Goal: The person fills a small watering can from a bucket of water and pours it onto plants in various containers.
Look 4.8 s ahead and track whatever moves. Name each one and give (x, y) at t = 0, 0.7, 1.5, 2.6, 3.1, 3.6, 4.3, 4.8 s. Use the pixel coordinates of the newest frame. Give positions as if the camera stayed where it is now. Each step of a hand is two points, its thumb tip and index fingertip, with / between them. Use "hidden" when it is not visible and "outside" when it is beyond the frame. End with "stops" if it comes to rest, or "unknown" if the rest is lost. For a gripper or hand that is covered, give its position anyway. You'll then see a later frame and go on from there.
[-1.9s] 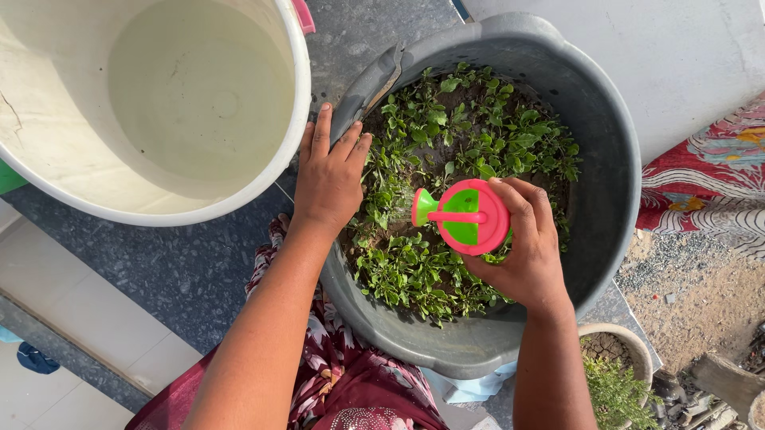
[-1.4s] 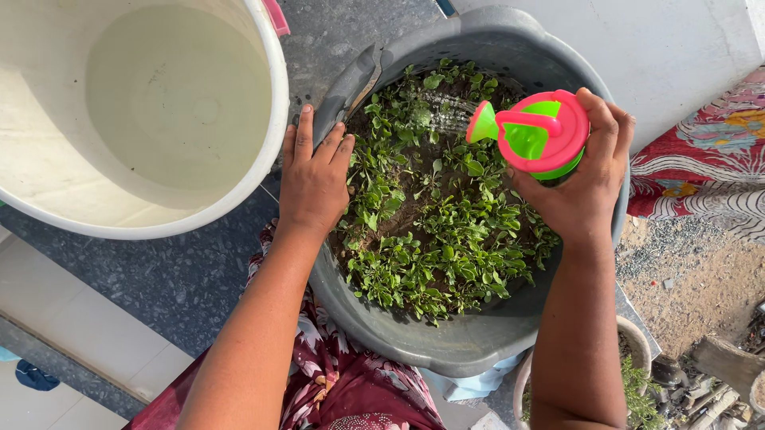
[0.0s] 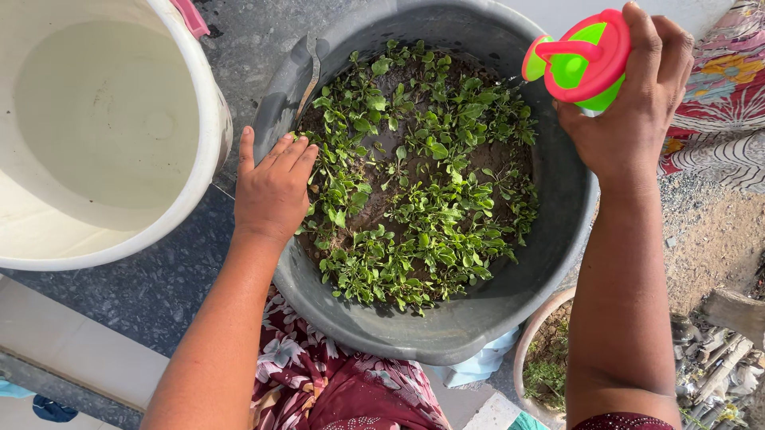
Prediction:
small green and pink watering can: (586, 63) (601, 116) (539, 120) (77, 74) (79, 108) (145, 109) (7, 110) (48, 131)
left hand: (298, 173)/(313, 148) (296, 170)/(312, 148) (292, 167)/(305, 150) (300, 168)/(304, 151) (339, 171)/(336, 145) (345, 169)/(341, 140) (325, 172)/(324, 143) (304, 169)/(295, 128)
right hand: (567, 108)/(629, 21) (592, 153)/(618, 91) (544, 154)/(519, 101) (112, 160)/outside (111, 135)/(37, 52) (132, 121)/(119, 64) (68, 139)/outside (104, 198)/(42, 98)

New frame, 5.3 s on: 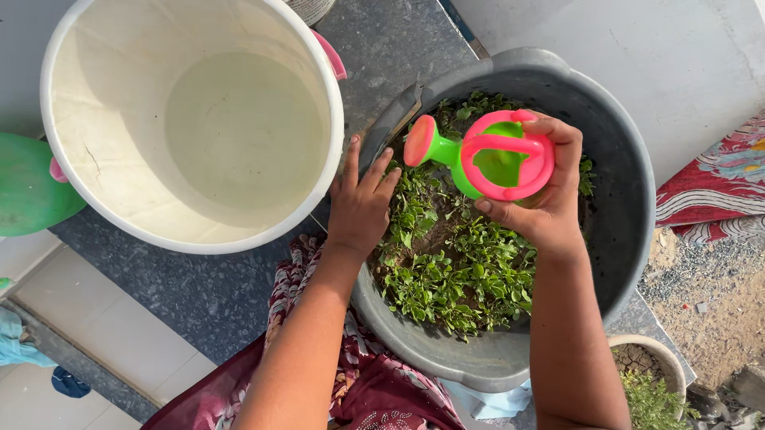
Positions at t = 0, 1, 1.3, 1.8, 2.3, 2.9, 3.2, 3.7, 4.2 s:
small green and pink watering can: (500, 156) (613, 173) (565, 178) (454, 242) (462, 294) (508, 239) (510, 253) (563, 235) (605, 201)
left hand: (380, 197)/(398, 175) (371, 193)/(384, 169) (371, 192)/(385, 168) (372, 186)/(383, 172) stops
right hand: (481, 208)/(536, 134) (586, 184)/(648, 166) (541, 191)/(591, 169) (450, 272)/(466, 229) (472, 327)/(462, 283) (496, 268)/(514, 225) (503, 283)/(518, 237) (553, 264)/(569, 222) (592, 224)/(617, 183)

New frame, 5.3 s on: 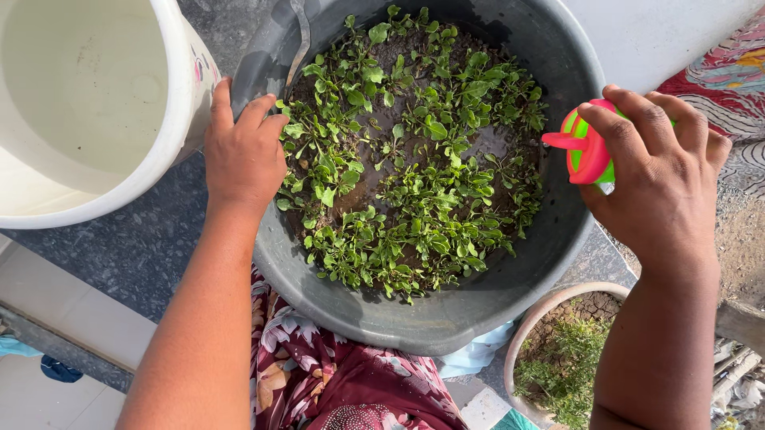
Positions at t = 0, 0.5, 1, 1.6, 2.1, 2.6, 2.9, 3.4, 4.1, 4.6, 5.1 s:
small green and pink watering can: (588, 143) (541, 138) (467, 124) outside (37, 110) (126, 111) (117, 105) (56, 71) outside (309, 105) (462, 166)
left hand: (275, 137)/(283, 121) (275, 136)/(283, 119) (264, 130)/(272, 119) (265, 136)/(256, 111) (324, 147)/(316, 110) (304, 159)/(301, 125) (293, 169)/(295, 136) (306, 159)/(301, 128) (290, 152)/(277, 113) (258, 162)/(261, 140) (267, 162)/(268, 139)
right hand: (582, 173)/(592, 113) (536, 189)/(507, 120) (476, 165)/(452, 91) (35, 190)/(5, 11) (39, 148)/(19, 45) (112, 123)/(116, 61) (100, 118)/(114, 60) (81, 102)/(57, 31) outside (280, 177)/(361, 36) (427, 204)/(501, 129)

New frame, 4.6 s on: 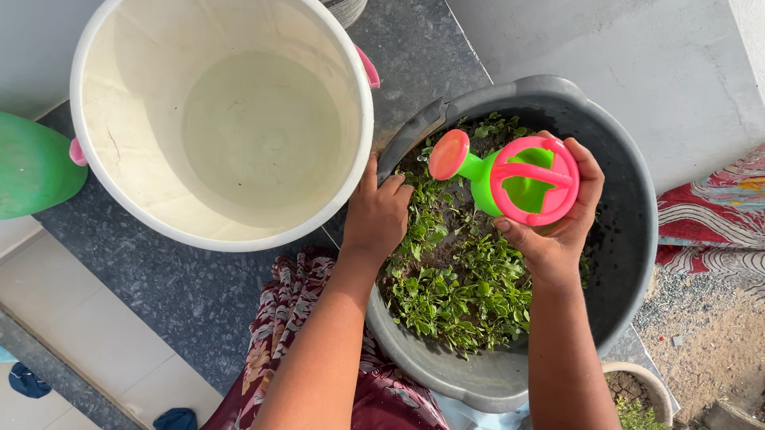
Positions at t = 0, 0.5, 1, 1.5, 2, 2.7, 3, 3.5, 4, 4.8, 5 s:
small green and pink watering can: (526, 180) (573, 233) (592, 274) (545, 297) (550, 338) (634, 352) (610, 374) (650, 373) (696, 346) (698, 321) (667, 311)
left hand: (400, 205)/(407, 189) (400, 206)/(403, 189) (401, 207)/(400, 191) (416, 217)/(418, 209) (417, 223)/(420, 216) (419, 223)/(419, 220) (420, 220)/(420, 218) (419, 218)/(419, 214) stops
right hand: (497, 221)/(569, 148) (539, 257)/(606, 212) (564, 298)/(620, 254) (531, 328)/(563, 269) (540, 370)/(558, 305) (619, 381)/(652, 322) (600, 408)/(621, 340) (626, 399)/(663, 340) (651, 357)/(718, 328) (651, 326)/(658, 311) (635, 328)/(654, 303)

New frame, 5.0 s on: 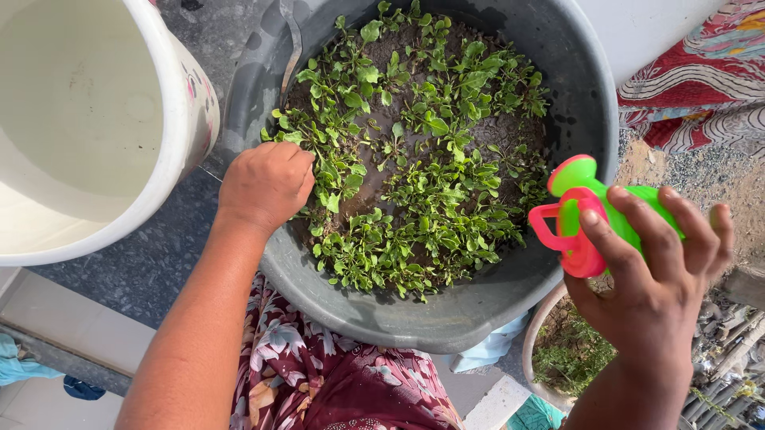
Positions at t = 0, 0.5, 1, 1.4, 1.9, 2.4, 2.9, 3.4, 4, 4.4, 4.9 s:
small green and pink watering can: (610, 225) (571, 194) (382, 145) outside (118, 131) (154, 135) (145, 128) (47, 92) outside (262, 48) (497, 167)
left hand: (305, 167)/(302, 167) (305, 157)/(305, 147) (304, 154)/(303, 144) (306, 152)/(305, 111) (327, 160)/(290, 96) (347, 158)/(343, 123) (353, 155)/(350, 119) (338, 151)/(332, 109) (309, 149)/(286, 92) (296, 156)/(293, 147) (300, 157)/(302, 149)
right hand: (577, 252)/(587, 220) (583, 223)/(631, 170) (355, 212)/(451, 99) (1, 176)/outside (115, 158)/(111, 79) (145, 150)/(136, 91) (148, 153)/(136, 92) (87, 130)/(18, 37) outside (239, 130)/outside (456, 217)/(550, 125)

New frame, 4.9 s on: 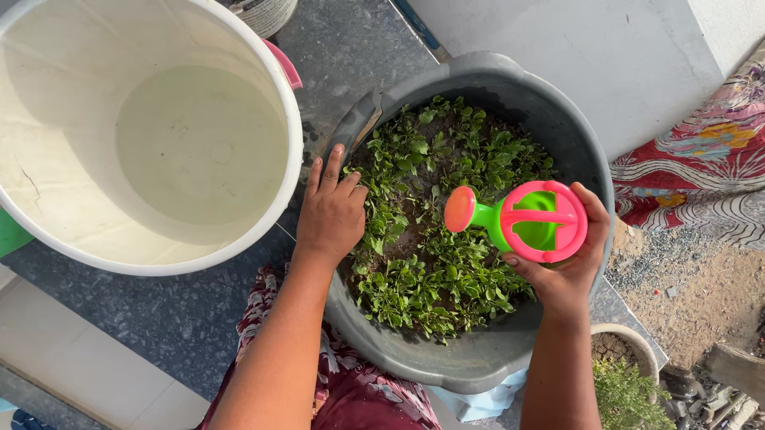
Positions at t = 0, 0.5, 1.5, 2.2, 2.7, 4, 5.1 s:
small green and pink watering can: (537, 221) (559, 273) (588, 301) (632, 207) (624, 170) (633, 166) (534, 108)
left hand: (361, 201)/(362, 194) (370, 211)/(374, 204) (361, 216)/(366, 211) (362, 213)/(363, 216) (360, 215)/(364, 218) (363, 211)/(364, 215) (363, 206)/(365, 200)
right hand: (505, 257)/(577, 194) (528, 304)/(594, 246) (553, 321)/(627, 281) (591, 224)/(676, 192) (582, 190)/(667, 153) (612, 194)/(669, 150) (527, 148)/(510, 144)

